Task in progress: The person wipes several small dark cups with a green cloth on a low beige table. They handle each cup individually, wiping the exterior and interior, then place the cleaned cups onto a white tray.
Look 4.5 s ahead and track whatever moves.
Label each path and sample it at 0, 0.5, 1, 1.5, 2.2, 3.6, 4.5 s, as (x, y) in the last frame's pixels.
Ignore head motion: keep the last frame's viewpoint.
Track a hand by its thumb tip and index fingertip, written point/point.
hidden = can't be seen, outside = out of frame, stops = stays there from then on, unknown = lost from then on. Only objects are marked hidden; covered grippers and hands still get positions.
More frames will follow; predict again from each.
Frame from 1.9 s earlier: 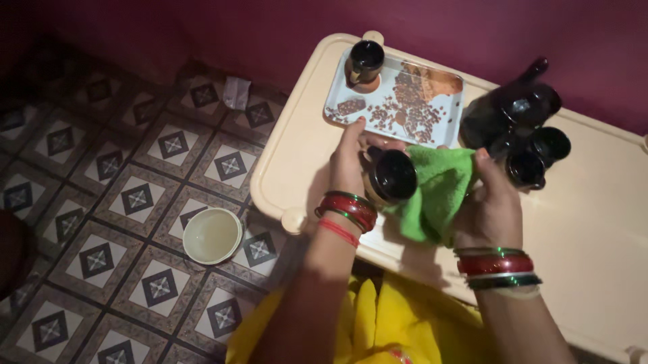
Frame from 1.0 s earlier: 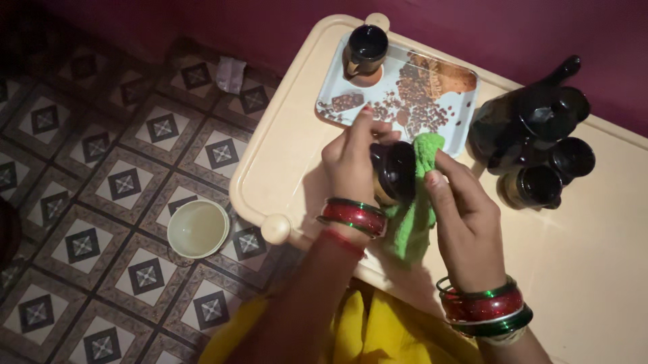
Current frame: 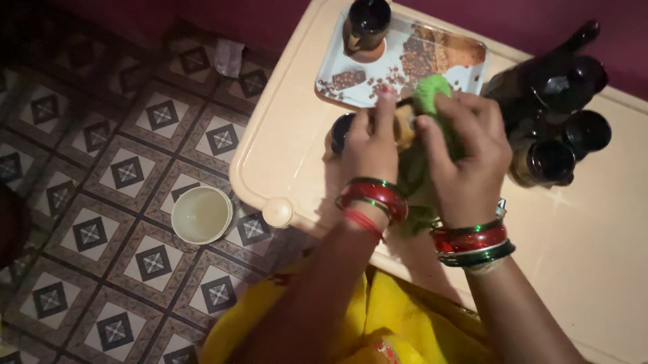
green cloth: (427, 106) (405, 94) (395, 112) (411, 146) (413, 145) (408, 140) (399, 142)
small black and tan cup: (407, 123) (393, 110) (388, 121) (396, 118) (397, 127) (389, 113) (381, 123)
left hand: (385, 95)/(389, 104) (384, 99)/(393, 105) (364, 95)/(383, 114) (358, 96)/(378, 113) (356, 99)/(374, 115) (336, 106)/(364, 107) (332, 93)/(366, 103)
right hand: (425, 121)/(439, 102) (401, 121)/(401, 97) (398, 106)/(399, 90) (427, 102)/(418, 87) (433, 100)/(418, 89) (426, 96)/(414, 86) (411, 99)/(402, 87)

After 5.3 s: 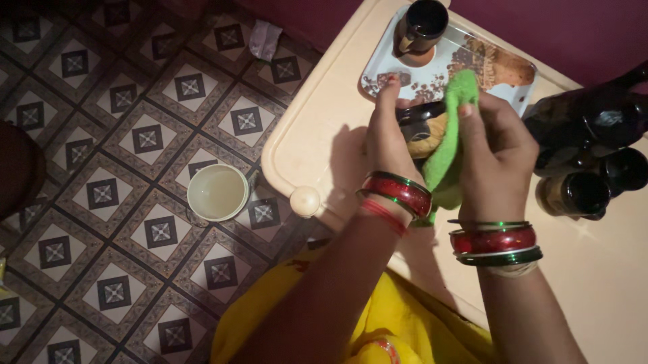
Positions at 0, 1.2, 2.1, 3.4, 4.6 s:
green cloth: (449, 142) (466, 145) (425, 142) (453, 146) (431, 143)
small black and tan cup: (423, 129) (450, 113) (385, 104) (427, 105) (422, 114)
left hand: (389, 84)/(405, 99) (455, 88)/(451, 81) (344, 91)/(367, 95) (391, 74)/(401, 75) (349, 66)/(414, 93)
right hand: (465, 110)/(463, 98) (493, 104)/(485, 95) (432, 136)/(424, 103) (471, 128)/(478, 92) (432, 154)/(420, 131)

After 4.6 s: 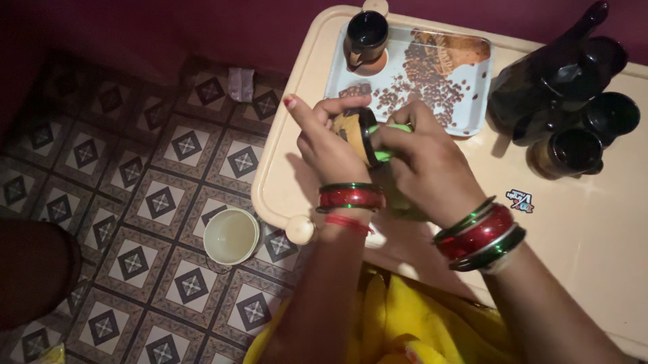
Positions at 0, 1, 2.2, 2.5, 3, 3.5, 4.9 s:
green cloth: (390, 150) (429, 204) (429, 204) (429, 204) (423, 183) (427, 213) (402, 181)
small black and tan cup: (356, 138) (359, 136) (407, 41) (396, 47) stops
small black and tan cup: (373, 155) (373, 155) (373, 155) (373, 155) (365, 142) (374, 165) (400, 127)
left hand: (284, 106)/(360, 107) (305, 110)/(358, 101) (328, 88)/(341, 86) (343, 93)/(346, 91) (372, 160)/(369, 146) (372, 166)/(370, 156) (394, 137)/(403, 128)
right hand: (394, 160)/(375, 142) (408, 150)/(401, 148) (418, 63)/(425, 70) (429, 70)/(438, 64) (427, 184)/(433, 155) (447, 153)/(454, 149) (431, 75)/(401, 75)

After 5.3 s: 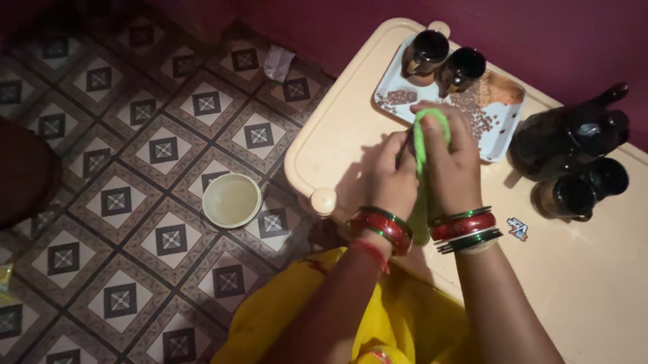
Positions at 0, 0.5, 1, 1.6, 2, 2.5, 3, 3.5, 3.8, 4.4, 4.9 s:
green cloth: (425, 152) (441, 181) (432, 183) (408, 158) (410, 177) (375, 153) (415, 173) (401, 157) (418, 168) (435, 186) (427, 183)
small black and tan cup: (409, 147) (441, 137) (413, 153) (388, 160) (397, 163) (397, 165) (396, 166) (376, 164) (392, 168) stops
left hand: (411, 148)/(416, 138) (417, 140)/(419, 126) (383, 124)/(404, 124) (369, 139)/(389, 137) (377, 140)/(398, 141) (350, 145)/(373, 149) (374, 156)/(389, 155) (359, 150)/(378, 150) (372, 139)/(391, 146) (366, 133)/(384, 144) (370, 128)/(389, 141)
right hand: (429, 118)/(418, 111) (474, 116)/(442, 115) (472, 117)/(440, 123) (414, 135)/(412, 130) (429, 123)/(415, 132) (368, 163)/(380, 130) (430, 123)/(404, 132) (396, 140)/(392, 130) (417, 132)/(419, 126) (462, 134)/(478, 127) (442, 137)/(442, 129)

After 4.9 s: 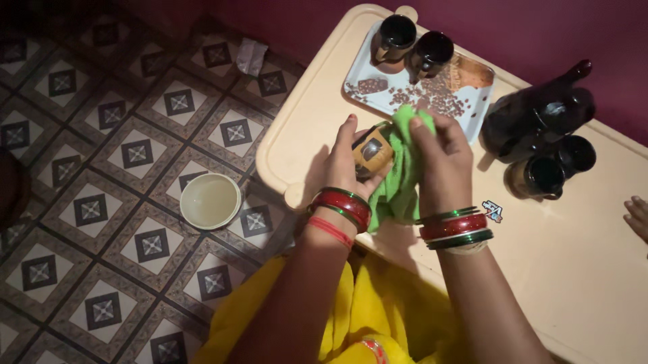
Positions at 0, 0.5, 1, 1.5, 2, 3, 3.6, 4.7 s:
green cloth: (401, 170) (405, 171) (414, 184) (427, 174) (435, 172) (438, 146) (440, 147) (394, 150)
small black and tan cup: (372, 153) (372, 164) (389, 166) (391, 151) (416, 151) (407, 133) (413, 127) (373, 125)
left hand: (347, 117)/(368, 130) (355, 136)/(367, 140) (373, 141)/(378, 142) (375, 117)/(383, 128) (419, 120)/(418, 135) (389, 110)/(404, 118) (426, 130)/(396, 100) (376, 102)/(360, 95)
right hand: (418, 123)/(418, 115) (391, 143)/(395, 121) (412, 153)/(417, 138) (441, 140)/(447, 124) (448, 140)/(463, 124) (435, 121)/(447, 109) (444, 124)/(453, 109) (400, 127)/(405, 111)

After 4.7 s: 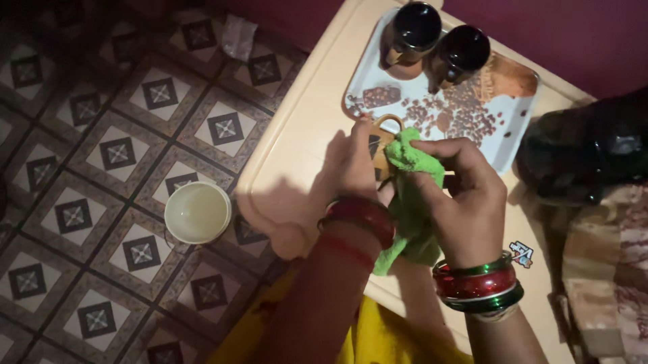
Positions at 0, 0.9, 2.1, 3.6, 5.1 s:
green cloth: (407, 200) (411, 190) (416, 190) (391, 193) (417, 182)
small black and tan cup: (379, 152) (380, 136) (384, 147) (379, 139) (385, 158)
left hand: (383, 127)/(362, 113) (354, 111)/(355, 116) (357, 96)/(378, 117) (364, 113)/(385, 124) (364, 115)/(381, 129)
right hand: (414, 171)/(421, 151) (416, 171)/(431, 150) (446, 142)/(454, 136) (402, 196)/(442, 96) (444, 178)/(462, 112)

